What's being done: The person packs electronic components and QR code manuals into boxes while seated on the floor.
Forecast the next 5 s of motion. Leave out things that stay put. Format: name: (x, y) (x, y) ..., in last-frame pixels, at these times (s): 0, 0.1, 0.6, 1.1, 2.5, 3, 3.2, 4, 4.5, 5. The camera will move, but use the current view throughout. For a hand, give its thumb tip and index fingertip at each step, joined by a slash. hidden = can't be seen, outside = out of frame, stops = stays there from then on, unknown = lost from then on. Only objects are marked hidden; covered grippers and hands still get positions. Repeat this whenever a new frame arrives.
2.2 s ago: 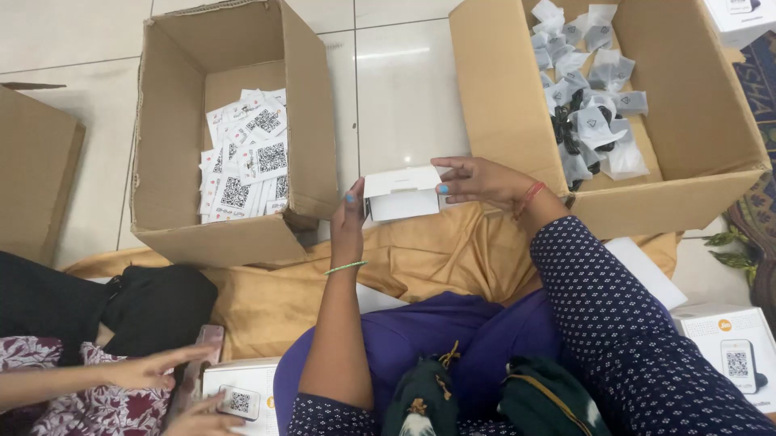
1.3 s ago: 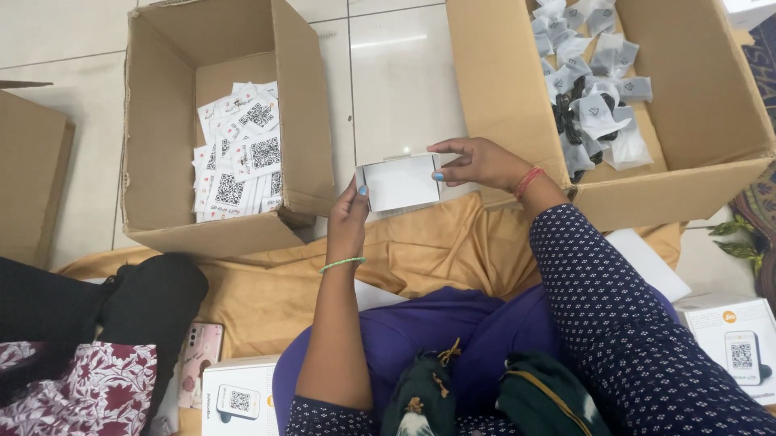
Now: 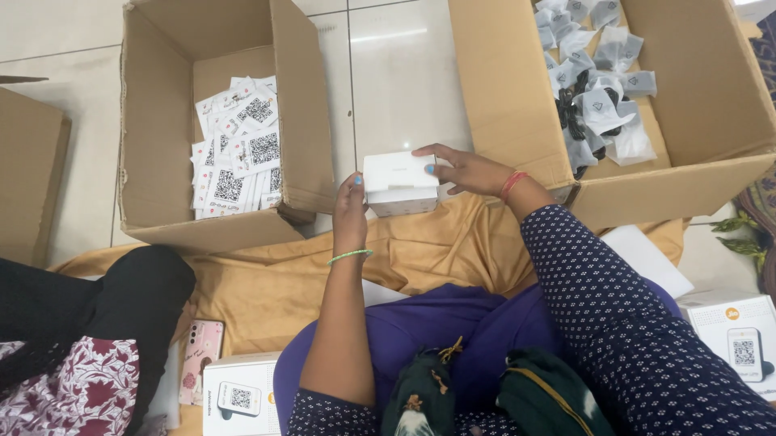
white product box with QR picture: (401, 183) (401, 182) (398, 171) (390, 178) (771, 331) (734, 339) stops
white product box with QR picture: (240, 395) (240, 395) (240, 395) (240, 395) (240, 395) (240, 395) (240, 395) (236, 375) (181, 378) (337, 221)
left hand: (359, 180)/(361, 173) (378, 193)/(363, 173) (363, 192)/(369, 191) (384, 195)/(372, 191) outside/(748, 310) (710, 241)/(680, 230) (609, 190)/(613, 177) (215, 382)/(193, 403) (185, 397)/(171, 393) (310, 217)/(302, 197)
right hand: (429, 172)/(415, 155) (426, 184)/(416, 156) (426, 182)/(422, 169) (410, 197)/(417, 179) outside outside (678, 256)/(695, 211) (235, 366)/(213, 330) (209, 371)/(184, 331) (383, 240)/(381, 182)

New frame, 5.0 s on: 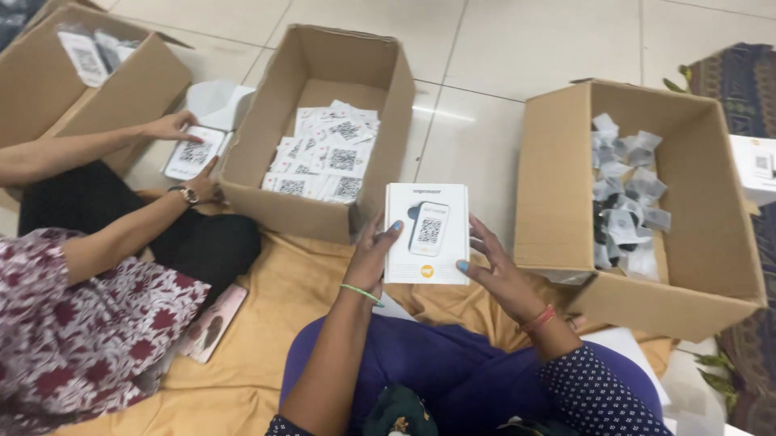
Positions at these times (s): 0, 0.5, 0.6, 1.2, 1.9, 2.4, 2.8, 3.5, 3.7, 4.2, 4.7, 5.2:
white product box with QR picture: (427, 234) (462, 215) (466, 220) (462, 230) (454, 227) (458, 229) (467, 233) stops
left hand: (398, 224)/(387, 207) (438, 226)/(424, 209) (436, 227)/(427, 204) (455, 247)/(432, 222) (455, 269)/(460, 224) (455, 277)/(456, 223) (456, 275)/(460, 226) (458, 268)/(464, 241) (452, 258)/(460, 245) (457, 243)/(462, 228) (457, 241)/(453, 222) (457, 229)/(448, 220)
right hand: (459, 263)/(469, 217) (495, 222)/(496, 211) (503, 219)/(507, 210) (483, 237)/(478, 243) (477, 243)/(472, 260) (476, 255)/(474, 265) (484, 258)/(487, 269) (494, 231)/(488, 251) (474, 264)/(473, 256) (483, 285)/(467, 242) (480, 288)/(467, 265) (473, 285)/(465, 270)

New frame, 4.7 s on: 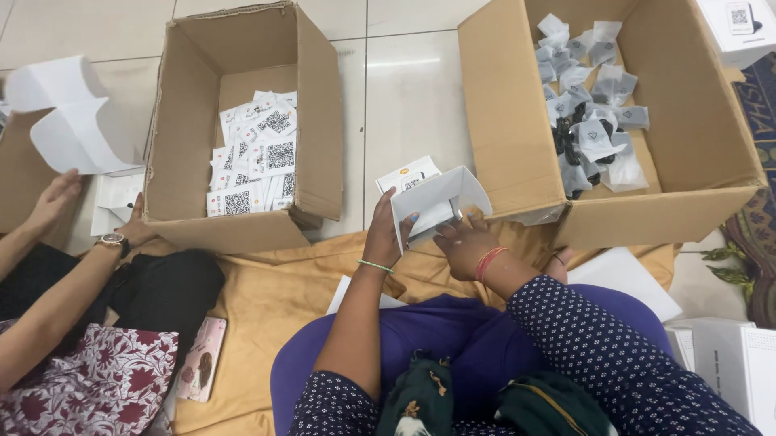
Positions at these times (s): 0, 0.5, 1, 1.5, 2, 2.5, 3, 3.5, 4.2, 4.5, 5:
white product box with QR picture: (424, 202) (425, 201) (426, 200) (417, 201) (421, 198) (425, 201) (424, 202) (436, 225) (447, 215) stops
black cable and wrapped charger: hidden hidden (418, 212) (418, 212) (412, 210) (410, 218) (439, 226) (518, 160) (546, 134) (617, 119) (608, 156)
left hand: (413, 214)/(403, 195) (406, 203)/(398, 194) (395, 204)/(389, 174) (391, 196)/(383, 175) (393, 190)/(385, 174) (392, 190)/(384, 174) (394, 191)/(386, 174) (377, 253)/(404, 218) (566, 123)/(553, 116) (615, 126)/(606, 101) (389, 232)/(371, 206)
right hand: (454, 253)/(436, 233) (446, 252)/(435, 238) (445, 233)/(425, 200) (432, 228)/(416, 202) (418, 222)/(416, 204) (416, 215)/(410, 207) (448, 230)/(433, 215) (532, 136)/(515, 129) (588, 118)/(571, 116) (684, 107)/(660, 97) (522, 121)/(526, 98)

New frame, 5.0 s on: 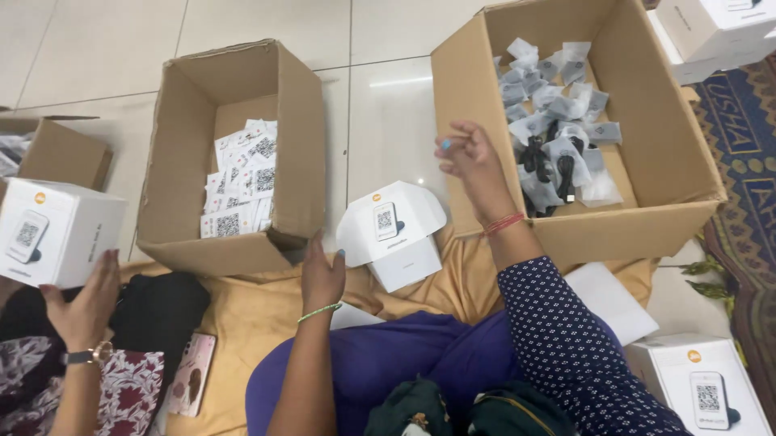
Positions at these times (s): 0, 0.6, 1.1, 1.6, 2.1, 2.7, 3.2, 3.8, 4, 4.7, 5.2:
white product box with QR picture: (394, 235) (391, 235) (385, 218) (374, 219) (379, 220) (374, 212) stops
left hand: (344, 251)/(327, 227) (341, 240)/(335, 233) (345, 258)/(342, 217) (350, 225)/(327, 197) (343, 229)/(328, 196) (335, 232)/(325, 198) (341, 231)/(329, 201) (341, 234)/(329, 202) (336, 232)/(328, 201) (356, 228)/(346, 212) (344, 229)/(337, 212)
right hand: (450, 143)/(459, 121) (429, 264)/(413, 201) (421, 205)/(410, 187) (415, 202)/(417, 183) (392, 249)/(384, 245) (385, 241)/(383, 228) (379, 241)/(386, 235) (440, 232)/(444, 232) (431, 210)/(439, 191) (411, 198)/(411, 192) (412, 204)/(408, 189)

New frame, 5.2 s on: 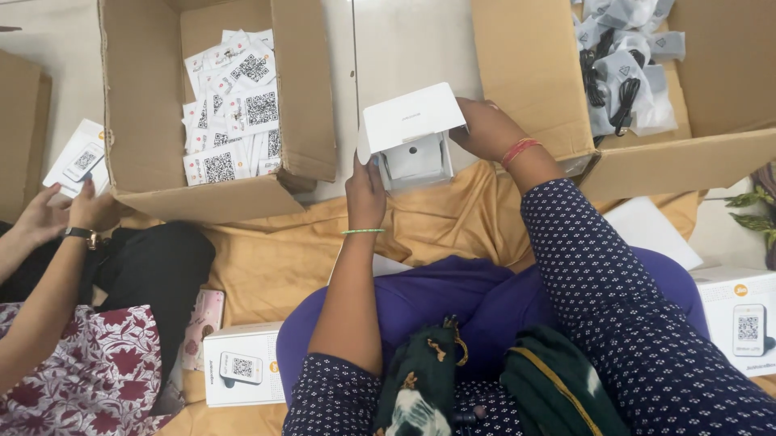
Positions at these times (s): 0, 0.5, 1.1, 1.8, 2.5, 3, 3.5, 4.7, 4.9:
white product box with QR picture: (412, 137) (408, 139) (408, 142) (401, 156) (398, 138) (393, 149) (405, 152) (406, 154) (401, 150)
left hand: (372, 159)/(363, 140) (372, 165)/(373, 165) (372, 169)/(373, 168) (333, 156)/(342, 147) (364, 152)/(381, 164) (358, 153)/(351, 146) (360, 155)/(361, 166) (377, 172)/(363, 150) (367, 168)/(371, 166)
right hand: (451, 130)/(445, 111) (443, 132)/(436, 80) (436, 144)/(436, 92) (437, 148)/(418, 119) (428, 160)/(427, 118) (443, 155)/(424, 118) (445, 146)/(432, 126) (437, 160)/(424, 122) (441, 174)/(435, 158)

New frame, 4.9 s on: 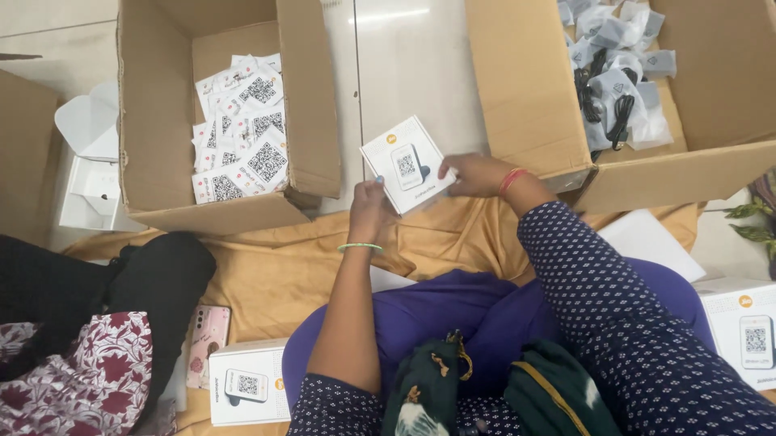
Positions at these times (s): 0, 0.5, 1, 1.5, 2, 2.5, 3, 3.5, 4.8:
white product box with QR picture: (407, 165) (408, 161) (374, 132) (753, 208) (720, 325) (758, 330) stops
white product box with QR picture: (250, 383) (250, 383) (250, 383) (250, 383) (250, 383) (250, 383) (243, 370) (211, 356) (391, 172)
left hand: (374, 182)/(377, 180) (412, 198)/(380, 168) (375, 176)/(356, 158) outside/(766, 217) outside/(716, 285) (466, 172)/(435, 141) (217, 365)/(189, 374) (211, 395)/(216, 365) (374, 180)/(362, 174)
right hand: (447, 188)/(441, 172) (416, 184)/(422, 139) (434, 147)/(432, 108) outside outside (603, 197)/(598, 139) (206, 349)/(176, 318) (231, 365)/(210, 315) (425, 199)/(385, 164)

